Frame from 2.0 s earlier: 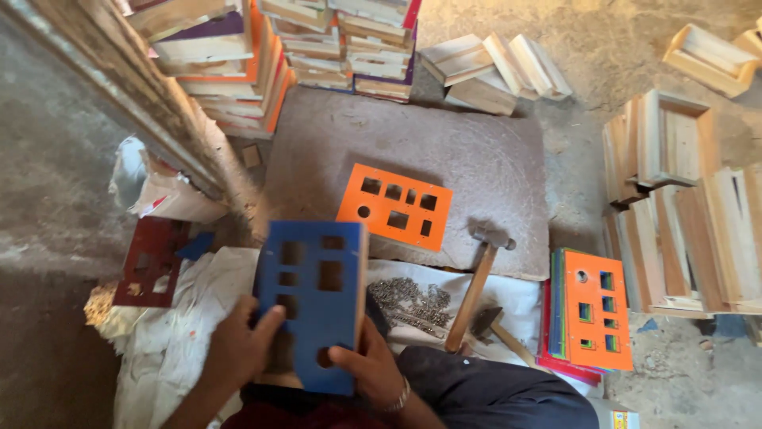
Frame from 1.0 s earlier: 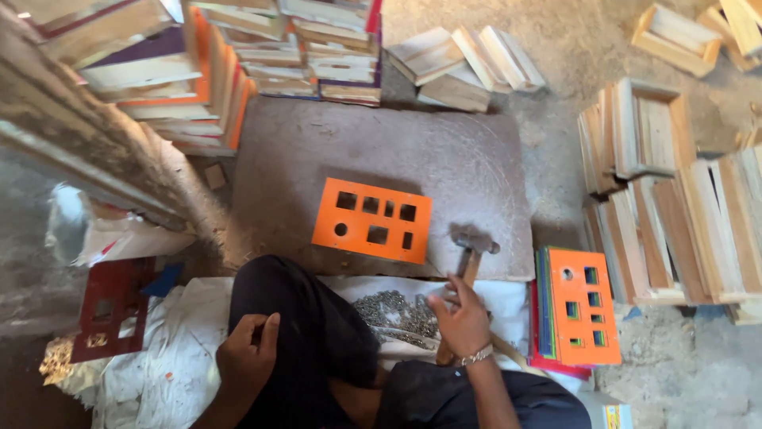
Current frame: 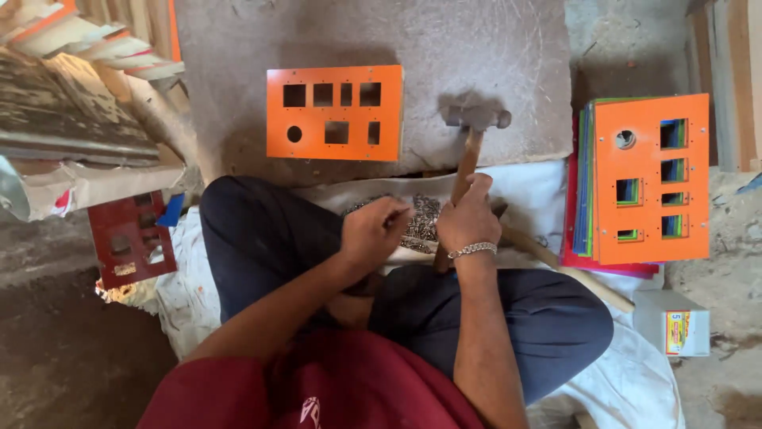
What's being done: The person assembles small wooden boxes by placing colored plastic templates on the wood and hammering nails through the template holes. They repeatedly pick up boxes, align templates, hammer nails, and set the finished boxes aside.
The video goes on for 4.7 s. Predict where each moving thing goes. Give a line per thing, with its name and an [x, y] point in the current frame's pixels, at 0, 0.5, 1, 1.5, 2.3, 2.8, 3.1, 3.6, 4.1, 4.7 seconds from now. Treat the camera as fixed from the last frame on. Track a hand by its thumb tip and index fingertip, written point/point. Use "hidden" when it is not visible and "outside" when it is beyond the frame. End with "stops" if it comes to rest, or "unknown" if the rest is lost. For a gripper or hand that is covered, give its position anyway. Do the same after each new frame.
ball-peen hammer with wooden handle: [464, 173] [468, 178] [465, 181] [462, 183] [464, 177] [467, 173] [455, 175] [416, 126] [387, 97] [390, 96]
left hand: [419, 218]/[419, 210] [394, 239]/[392, 232] [400, 238]/[395, 232] [401, 237]/[401, 234] [385, 72]/[391, 61] [388, 73]/[390, 70] [388, 77]/[391, 72] [392, 82]/[394, 57] [390, 84]/[378, 45] [391, 82]/[375, 44]
right hand: [447, 199]/[475, 175] [453, 204]/[482, 179] [453, 207]/[483, 179] [450, 209]/[481, 181] [453, 210]/[487, 186] [456, 201]/[479, 184] [450, 199]/[458, 184] [418, 183]/[444, 144] [401, 154]/[412, 112] [403, 155]/[414, 112]

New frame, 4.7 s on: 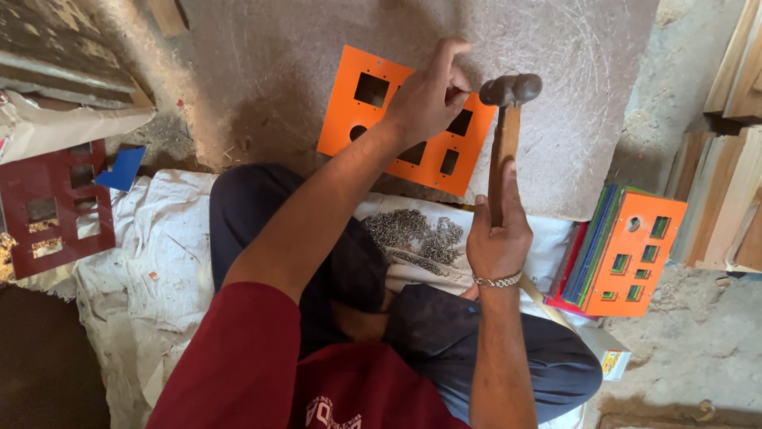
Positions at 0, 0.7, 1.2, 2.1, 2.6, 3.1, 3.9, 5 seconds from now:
wooden box with orange template: [407, 122] [407, 122] [407, 122] [407, 122] [407, 122] [407, 122] [407, 122] [381, 110]
ball-peen hammer with wooden handle: [505, 149] [506, 150] [500, 148] [498, 163] [504, 239] [503, 243] [508, 239] [507, 211]
left hand: [464, 96]/[465, 49] [458, 95]/[461, 42] [452, 95]/[456, 60] [449, 92]/[452, 64] [459, 164]/[459, 150] [401, 252]/[399, 249] [422, 256]/[421, 253] unknown
right hand: [482, 200]/[512, 163] [490, 200]/[523, 164] [482, 193]/[516, 162] [476, 207]/[505, 171] [490, 252]/[511, 231] [490, 254]/[496, 245] [493, 250]/[500, 240] [366, 167]/[370, 137]

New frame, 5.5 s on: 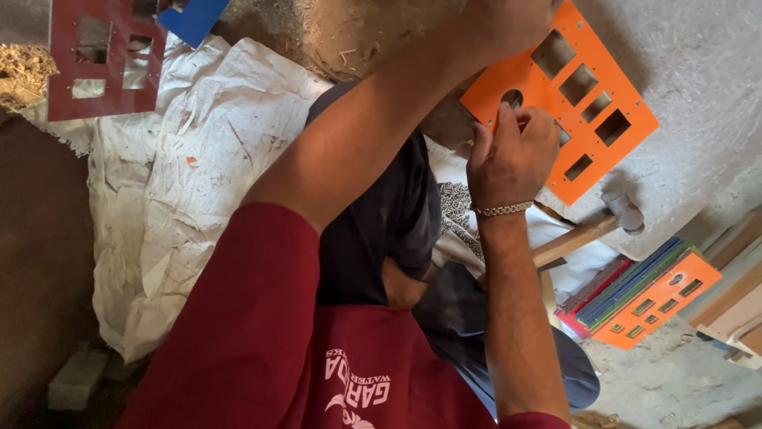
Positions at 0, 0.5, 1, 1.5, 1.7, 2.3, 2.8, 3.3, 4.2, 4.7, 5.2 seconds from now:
wooden box with orange template: [560, 101] [569, 107] [574, 126] [576, 134] [576, 134] [576, 134] [576, 134] [576, 134] [576, 134] [576, 134] [565, 116]
ball-peen hammer with wooden handle: [580, 237] [580, 237] [580, 237] [585, 256] [597, 257] [599, 115] [616, 119] [634, 111] [730, 175] [592, 120] [499, 262]
right hand: [475, 126]/[501, 105] [480, 128]/[506, 106] [501, 178]/[538, 158] [570, 267]/[566, 250] [561, 263]/[581, 254] [556, 180]/[615, 141] [564, 181]/[625, 146] [567, 178]/[628, 140] [611, 200]/[668, 182] [543, 180]/[598, 148] [466, 294]/[507, 267]

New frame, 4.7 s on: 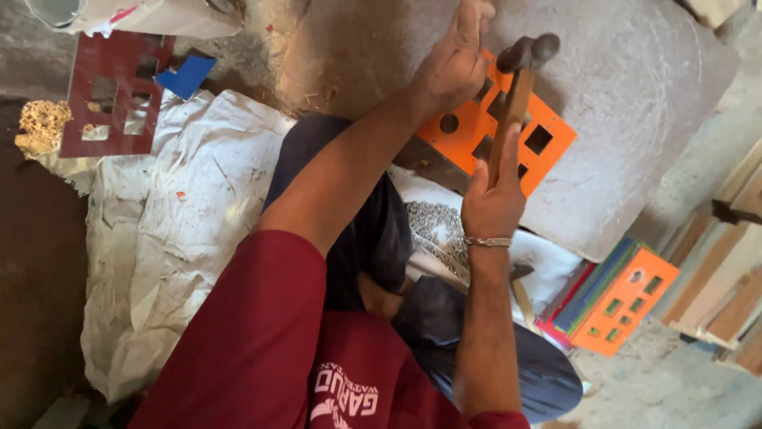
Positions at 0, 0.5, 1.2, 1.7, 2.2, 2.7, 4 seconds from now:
wooden box with orange template: [495, 123] [499, 112] [529, 109] [509, 113] [502, 96] stops
ball-peen hammer with wooden handle: [513, 107] [462, 250] [561, 250] [538, 248] [549, 256] [546, 263] [564, 232]
left hand: [473, 48]/outside [477, 15]/[469, 20] [501, 71]/[501, 44] [474, 85]/[473, 49] [439, 241]/[442, 238] [468, 249]/[475, 244] [581, 89]/[588, 86]
right hand: [483, 163]/[521, 128] [436, 280]/[473, 254] [522, 252]/[568, 244] [500, 250]/[535, 233] [516, 251]/[541, 233] [515, 253]/[542, 235] [520, 239]/[548, 224]

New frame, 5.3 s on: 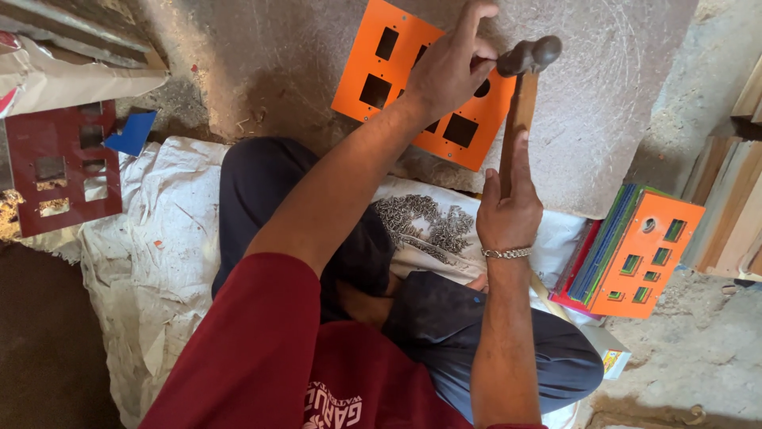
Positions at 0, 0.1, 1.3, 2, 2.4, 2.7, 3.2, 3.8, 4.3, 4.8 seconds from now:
ball-peen hammer with wooden handle: [519, 117] [521, 115] [577, 120] [512, 218] [502, 242] [504, 246] [506, 246] [507, 236] [517, 227] [524, 205]
left hand: [493, 63]/[493, 7] [493, 62]/[493, 7] [472, 57]/[485, 5] [482, 169]/[478, 156] [411, 226]/[408, 223] [421, 237]/[417, 234] [433, 252]/[429, 248] [399, 64]/[406, 62] [408, 8]/outside [410, 15]/[419, 6]
right hand: [491, 175]/[527, 134] [493, 174]/[530, 134] [509, 165]/[550, 139] [493, 241]/[527, 218] [485, 254]/[516, 229] [487, 258]/[521, 232] [485, 258]/[520, 231] [489, 251]/[522, 225] [508, 249]/[517, 225] [477, 240]/[531, 213]

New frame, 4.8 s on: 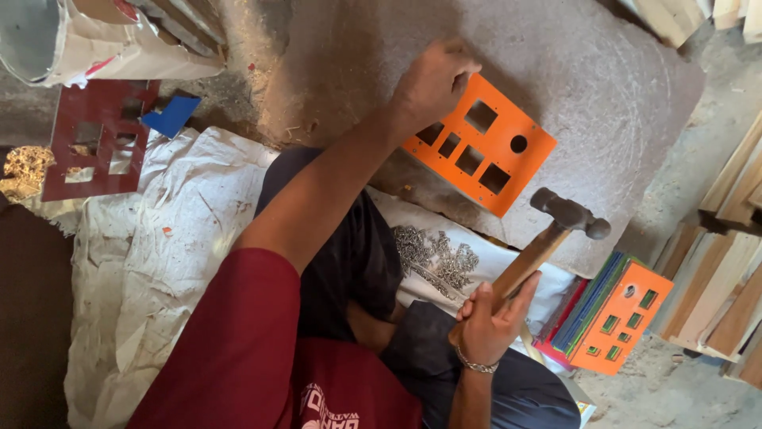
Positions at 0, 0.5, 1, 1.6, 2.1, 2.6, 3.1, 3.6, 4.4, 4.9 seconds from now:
wooden box with orange template: [476, 141] [476, 141] [476, 141] [476, 141] [476, 141] [476, 141] [491, 178] [521, 222] hidden hidden
ball-peen hammer with wooden handle: [531, 260] [503, 141] [499, 107] [659, 158] [542, 107] [529, 237] [522, 274] [514, 266] [517, 292] [554, 276]
left hand: [464, 72]/[474, 67] [459, 63]/[472, 21] [458, 60]/outside [450, 55]/outside [444, 51]/[450, 3] [439, 36]/[451, 23] [430, 189]/[444, 195] [452, 264]/[470, 265] unknown
right hand: [484, 284]/[534, 268] [472, 196]/[513, 162] [469, 168]/[505, 125] [528, 181]/[574, 162] [484, 159]/[531, 122] [488, 267]/[540, 248] [494, 292]/[532, 279] [495, 275]/[522, 260] [495, 297]/[523, 278] [540, 295]/[546, 269]

